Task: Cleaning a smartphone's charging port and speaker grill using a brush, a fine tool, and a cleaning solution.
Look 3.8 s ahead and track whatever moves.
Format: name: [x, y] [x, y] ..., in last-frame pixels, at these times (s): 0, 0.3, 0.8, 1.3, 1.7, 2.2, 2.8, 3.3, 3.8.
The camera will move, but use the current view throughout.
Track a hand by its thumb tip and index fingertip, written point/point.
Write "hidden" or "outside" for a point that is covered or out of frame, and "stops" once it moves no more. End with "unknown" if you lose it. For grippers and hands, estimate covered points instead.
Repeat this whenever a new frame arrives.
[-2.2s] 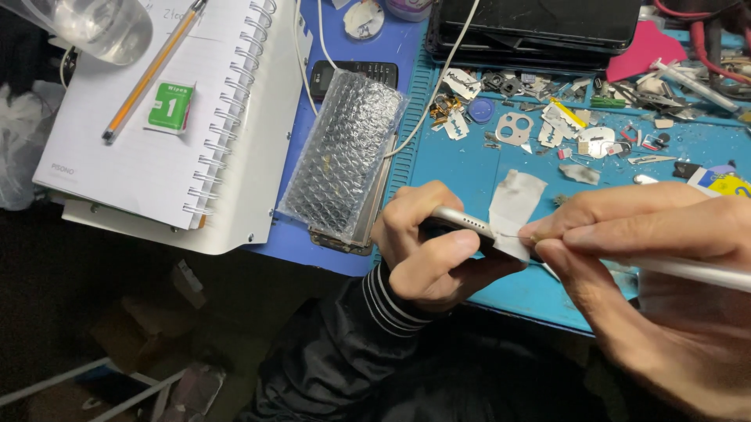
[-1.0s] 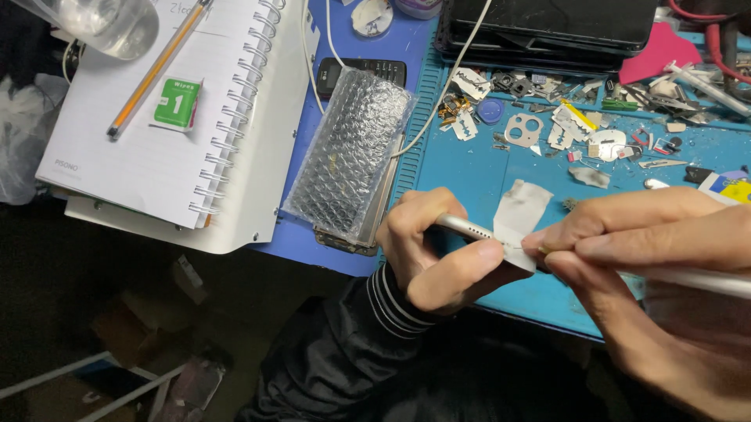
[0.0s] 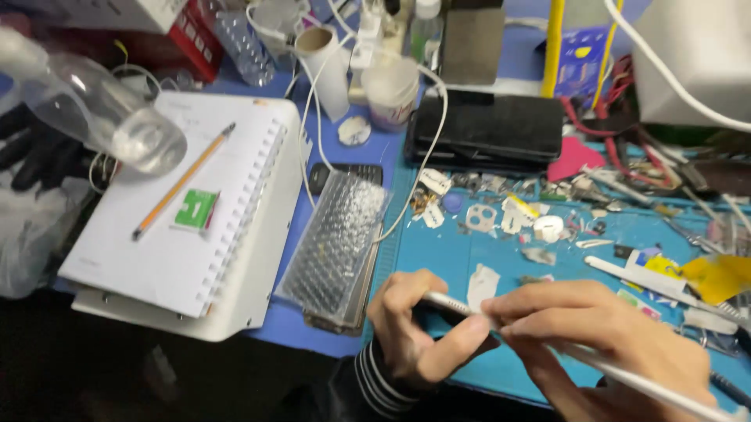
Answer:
silver smartphone: [448, 311] [463, 311] [491, 317] [498, 320] [498, 320] [501, 323] [474, 324] [466, 319] [461, 319]
white cleaning wipe: [482, 288] [492, 294] [520, 294] [527, 292] [520, 290] [518, 293] [506, 300] [505, 310] [501, 312]
thin white syringe with needle: [628, 379] [645, 372] [677, 352] [675, 353] [665, 356] [665, 350] [645, 333] [636, 336] [631, 361]
left hand: [482, 320]/[455, 302] [503, 320]/[459, 320] [529, 320]/[472, 313] [532, 318]/[481, 320] [526, 311]/[479, 317] [529, 314]/[487, 319] [504, 311]/[508, 319] [510, 322]/[490, 320] [506, 322]/[484, 320]
right hand: [507, 350]/[524, 327] [513, 347]/[523, 328] [535, 344]/[551, 318] [546, 343]/[557, 319] [542, 336]/[549, 313] [539, 340]/[554, 311] [527, 344]/[553, 313] [548, 347]/[577, 315] [541, 345]/[569, 324]

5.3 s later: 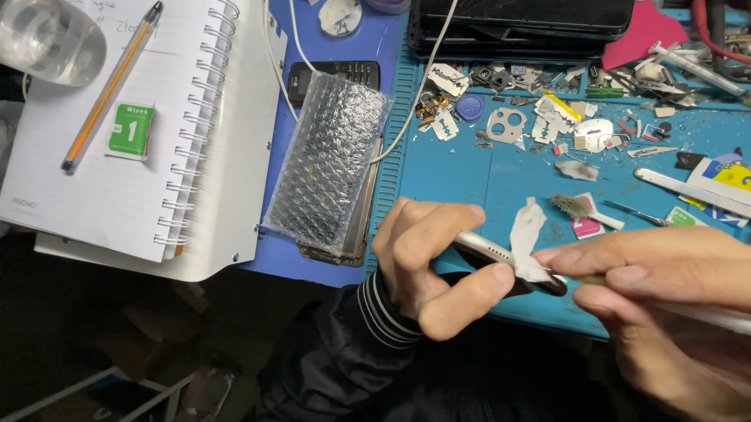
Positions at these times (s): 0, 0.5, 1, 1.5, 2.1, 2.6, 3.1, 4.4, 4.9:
silver smartphone: [490, 256] [485, 255] [477, 250] [473, 250] [473, 251] [475, 249] [474, 256] [481, 260] [480, 261]
white cleaning wipe: [527, 238] [511, 231] [530, 232] [521, 233] [508, 233] [505, 227] [499, 232] [511, 237] [504, 239]
thin white syringe with needle: [698, 313] [691, 357] hidden hidden hidden [677, 322] [675, 299] [680, 322] [677, 295]
left hand: [515, 253]/[498, 275] [526, 253]/[519, 284] [522, 251]/[514, 282] [516, 252]/[506, 289] [510, 248]/[495, 277] [506, 245]/[501, 279] [505, 239]/[502, 281] [506, 256]/[485, 292] [521, 253]/[516, 297]
right hand: [590, 287]/[644, 266] [579, 333]/[587, 283] [562, 359]/[580, 325] [558, 348]/[581, 319] [556, 335]/[577, 307] [551, 291]/[582, 294] [582, 293]/[612, 269] [552, 293]/[585, 266] [553, 291]/[571, 255]

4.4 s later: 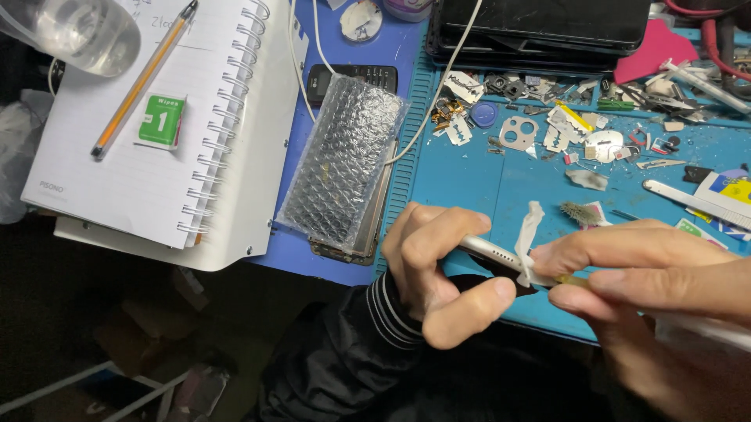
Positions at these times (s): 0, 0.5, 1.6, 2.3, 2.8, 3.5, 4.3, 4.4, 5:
silver smartphone: [498, 260] [497, 262] [496, 255] [496, 256] [496, 250] [492, 243] [493, 246] [493, 248] [487, 243]
white cleaning wipe: [527, 240] [520, 242] [519, 240] [523, 234] [514, 228] [519, 223] [516, 222] [519, 223] [521, 219]
thin white syringe with needle: [692, 326] [689, 300] [685, 288] [690, 296] [701, 305] outside outside outside outside
left hand: [522, 259]/[502, 290] [535, 257]/[532, 296] [517, 246]/[522, 279] [517, 240]/[520, 278] [523, 241]/[523, 277] [532, 229]/[533, 268] [541, 230]/[528, 270] [542, 232]/[528, 271] [536, 229]/[520, 266]
right hand: [566, 296]/[599, 270] [566, 294]/[586, 259] [598, 280]/[636, 247] [604, 287]/[648, 252] [586, 276]/[637, 252] [552, 276]/[618, 264] [593, 284]/[669, 261] [581, 287]/[662, 261] [568, 294]/[642, 262]

